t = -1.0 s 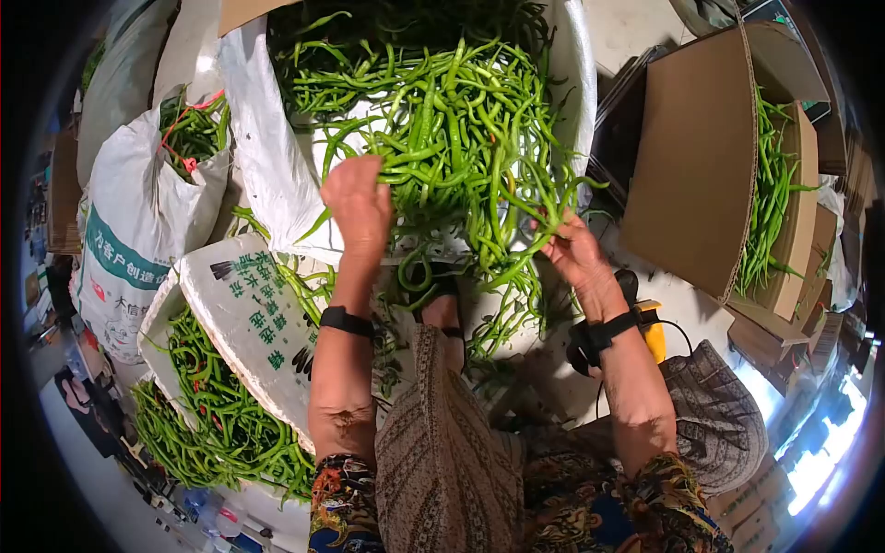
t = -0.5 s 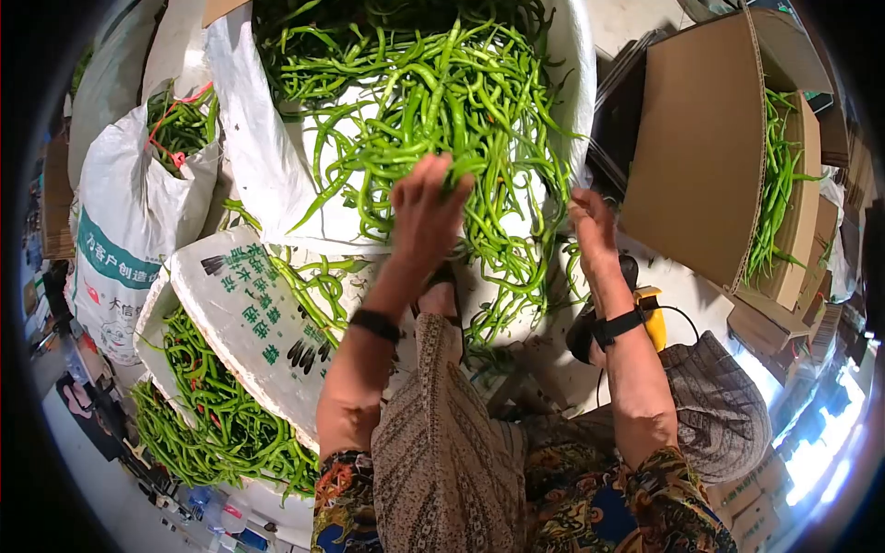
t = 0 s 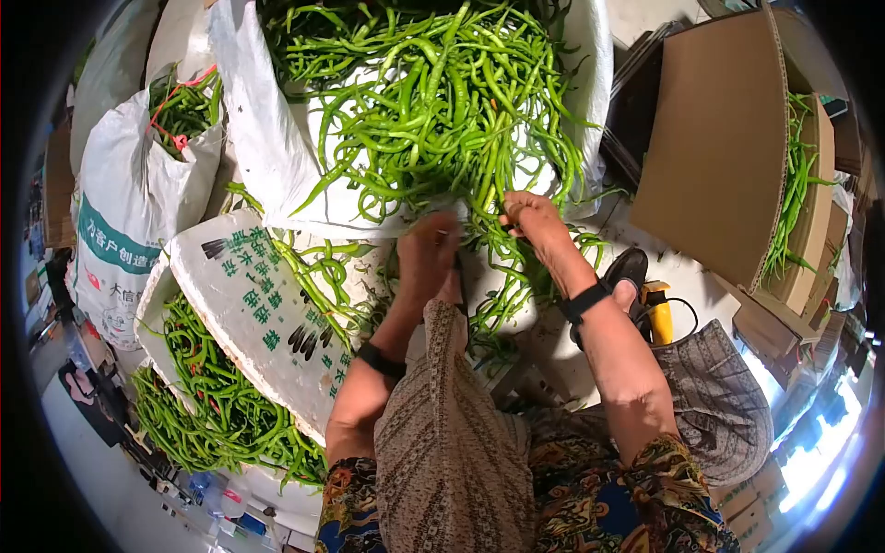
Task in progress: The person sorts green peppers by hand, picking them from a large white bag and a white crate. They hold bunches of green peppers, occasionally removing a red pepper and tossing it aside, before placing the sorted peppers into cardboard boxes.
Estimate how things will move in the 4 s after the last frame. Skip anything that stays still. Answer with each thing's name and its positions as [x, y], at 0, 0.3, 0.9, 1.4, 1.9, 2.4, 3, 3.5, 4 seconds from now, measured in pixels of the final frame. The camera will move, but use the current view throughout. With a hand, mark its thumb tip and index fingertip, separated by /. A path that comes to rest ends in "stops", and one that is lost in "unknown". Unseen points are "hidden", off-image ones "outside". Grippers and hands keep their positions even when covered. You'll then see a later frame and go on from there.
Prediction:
long green pepper: hidden [489, 209] [519, 259] [523, 252] [426, 220] [455, 224] [420, 250] hidden hidden
yellow-green pepper with orange tip: hidden [513, 193] [538, 249] [548, 248] [584, 246] [607, 274] [568, 312] hidden hidden
left hand: [458, 232]/[452, 219] [483, 231]/[487, 221] [498, 325]/[516, 308] [505, 329]/[510, 306] [439, 312]/[459, 266] [472, 324]/[489, 275] [445, 342]/[456, 312] [300, 438]/[301, 408] [488, 243]/[486, 231]
right hand: [508, 206]/[501, 201] [501, 207]/[505, 211] [530, 236]/[528, 217] [541, 271]/[521, 223] [602, 263]/[564, 218] [608, 338]/[587, 240] [607, 307]/[561, 258] [592, 225]/[584, 218] [546, 197]/[567, 202]

